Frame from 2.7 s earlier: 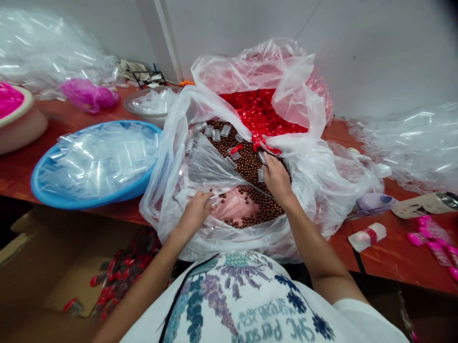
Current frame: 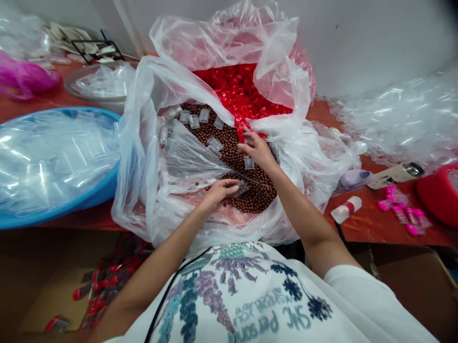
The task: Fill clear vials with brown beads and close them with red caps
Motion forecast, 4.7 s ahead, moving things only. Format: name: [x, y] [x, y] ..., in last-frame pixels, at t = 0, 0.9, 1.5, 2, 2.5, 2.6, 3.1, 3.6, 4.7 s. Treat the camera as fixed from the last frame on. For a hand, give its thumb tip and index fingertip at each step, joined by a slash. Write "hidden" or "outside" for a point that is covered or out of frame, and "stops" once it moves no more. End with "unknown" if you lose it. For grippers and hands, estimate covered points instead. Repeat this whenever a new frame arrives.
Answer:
clear vial: [241, 188] [236, 190] [240, 196] [236, 194] [233, 197] [233, 197] [229, 204] [232, 205] [272, 181]
red cap: [242, 137] [250, 176] [244, 180] [241, 185] [236, 188] [235, 187] [232, 194] [232, 193] [272, 172]
left hand: [241, 188]/[241, 183] [237, 196]/[237, 186] [238, 202]/[238, 192] [236, 200]/[235, 189] [234, 201]/[231, 190] [234, 201]/[230, 190] [228, 187]/[234, 184] [225, 184]/[238, 185] [253, 166]/[253, 156]
right hand: [239, 145]/[240, 137] [253, 180]/[249, 174] [249, 184]/[244, 182] [248, 189]/[240, 181] [237, 203]/[235, 185] [234, 207]/[236, 184] [233, 217]/[237, 185] [228, 219]/[234, 185] [271, 147]/[264, 143]

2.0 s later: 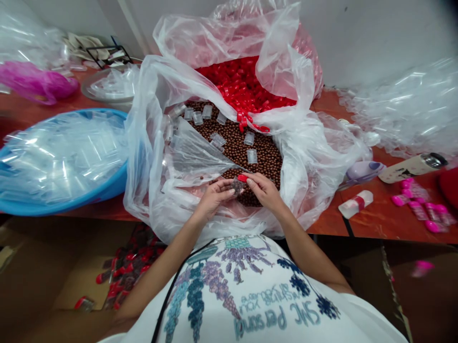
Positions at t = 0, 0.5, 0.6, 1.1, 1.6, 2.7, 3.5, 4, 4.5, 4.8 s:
clear vial: [238, 187] [235, 189] [235, 190] [231, 197] [234, 197] [275, 174] stops
clear vial: [252, 156] [252, 156] [252, 156] [252, 156] [252, 156] [252, 155] [247, 180] [250, 179] [247, 179] [240, 180]
red cap: [243, 178] [238, 181] [237, 180] [235, 187] [235, 186] [276, 165] stops
red cap: [262, 129] [262, 129] [262, 129] [262, 129] [262, 129] [262, 129] [276, 134] [279, 171] [255, 162] [241, 170]
left hand: [237, 192]/[237, 182] [235, 193]/[233, 183] [235, 193]/[232, 183] [230, 180]/[236, 177] [226, 176]/[240, 178] [255, 159]/[255, 149] [249, 181]/[248, 178] [253, 179]/[251, 174] [247, 183]/[246, 174] [245, 183]/[245, 176]
right hand: [249, 181]/[242, 174] [239, 195]/[236, 178] [235, 199]/[238, 176] [234, 208]/[238, 178] [230, 210]/[236, 178] [273, 139]/[266, 136] [275, 137]/[273, 135] [281, 173]/[276, 168] [259, 173]/[259, 163] [251, 178]/[245, 170]

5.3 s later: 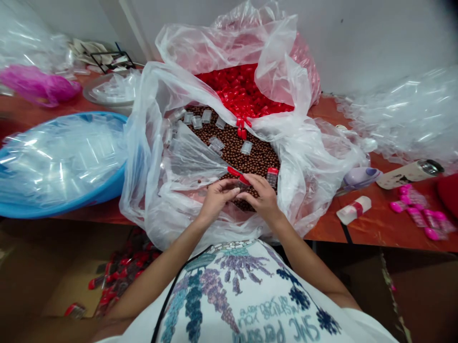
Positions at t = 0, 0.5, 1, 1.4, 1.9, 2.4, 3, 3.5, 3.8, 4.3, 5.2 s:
clear vial: [237, 189] [234, 200] [232, 203] [233, 209] [236, 207] [246, 188] [257, 180] [269, 172] [275, 168] stops
clear vial: [246, 148] [246, 148] [246, 148] [246, 148] [246, 148] [246, 148] [246, 146] [229, 191] [244, 189] [255, 184] [241, 190]
red cap: [238, 175] [230, 186] [233, 192] [233, 199] [236, 196] [246, 178] hidden hidden hidden [275, 162] [275, 162]
red cap: hidden hidden [248, 123] [248, 123] [248, 123] [248, 123] [248, 123] [266, 141] [280, 155] [288, 176] [247, 174]
left hand: [241, 191]/[240, 182] [223, 180]/[235, 187] [233, 187]/[240, 187] [235, 192]/[239, 192] unknown
right hand: [240, 194]/[241, 176] [234, 206]/[235, 184] [233, 211]/[235, 184] [233, 216]/[232, 192] [233, 213]/[233, 187] [245, 196]/[247, 174] [254, 143]/[249, 140] unknown

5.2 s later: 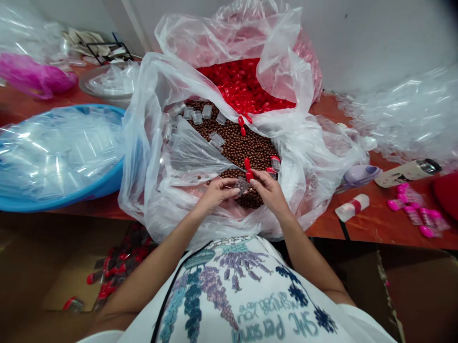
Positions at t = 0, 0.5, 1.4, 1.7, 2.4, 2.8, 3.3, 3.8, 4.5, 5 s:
clear vial: [242, 186] [240, 188] [230, 198] [229, 200] [273, 163] [271, 162] hidden hidden [268, 162] [268, 162]
clear vial: [217, 139] [217, 139] [217, 139] [217, 139] [217, 139] [218, 138] [231, 148] [229, 157] [237, 176] [243, 175]
red cap: [248, 170] [238, 174] [232, 186] [232, 191] [280, 155] [279, 156] stops
red cap: [242, 126] [242, 126] [242, 126] [242, 126] [242, 126] [242, 126] [242, 126] [237, 122] [268, 171] [268, 180]
left hand: [242, 191]/[242, 182] [239, 191]/[238, 183] [231, 181]/[241, 185] [232, 184]/[237, 193] [215, 152]/[217, 141] [220, 152]/[225, 149] [235, 151]/[237, 146] [229, 162]/[229, 154] [237, 179]/[238, 175] [244, 179]/[243, 173]
right hand: [251, 181]/[249, 170] [246, 186]/[238, 176] [231, 208]/[233, 183] [229, 209]/[231, 184] [267, 169]/[282, 151] [265, 166]/[276, 146] [258, 140]/[249, 132] [237, 128]/[237, 123] [270, 168]/[265, 160] [270, 177]/[268, 171]

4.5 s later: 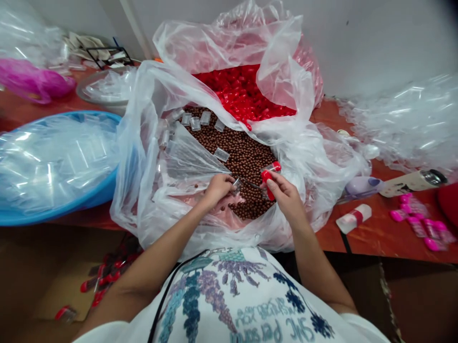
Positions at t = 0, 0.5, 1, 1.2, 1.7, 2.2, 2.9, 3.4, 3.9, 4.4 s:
clear vial: [235, 185] [242, 185] [229, 195] [232, 198] [234, 201] [231, 202] [232, 205] [233, 208] [234, 216] [234, 215]
red cap: [268, 183] [268, 192] [258, 186] [250, 188] [236, 190] [235, 193] [236, 197] [236, 201] [237, 206] [237, 207]
left hand: [236, 189]/[237, 184] [242, 190]/[241, 182] [229, 202]/[229, 189] [229, 204]/[230, 190] [232, 207]/[232, 192] [228, 206]/[227, 192] [231, 211]/[231, 196] [233, 213]/[233, 200] [234, 209]/[243, 207] [234, 211]/[242, 204]
right hand: [269, 181]/[264, 171] [269, 190]/[267, 182] [259, 189]/[253, 185] [253, 187]/[247, 183] [229, 212]/[237, 186] [231, 213]/[235, 186] [233, 215]/[235, 190] [234, 215]/[234, 194] [241, 211]/[235, 202] [241, 214]/[235, 204]

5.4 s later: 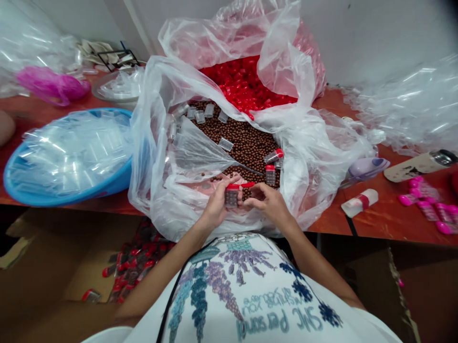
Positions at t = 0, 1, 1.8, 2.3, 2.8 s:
clear vial: [231, 197] [236, 203] [263, 157] stops
clear vial: [226, 144] [226, 144] [227, 146] [233, 193] [242, 189]
red cap: [237, 187] [237, 194] [263, 149] stops
right hand: [242, 202]/[249, 187] [234, 212]/[234, 189] [274, 164]/[281, 147] [273, 171]/[268, 162] [278, 175]/[268, 166]

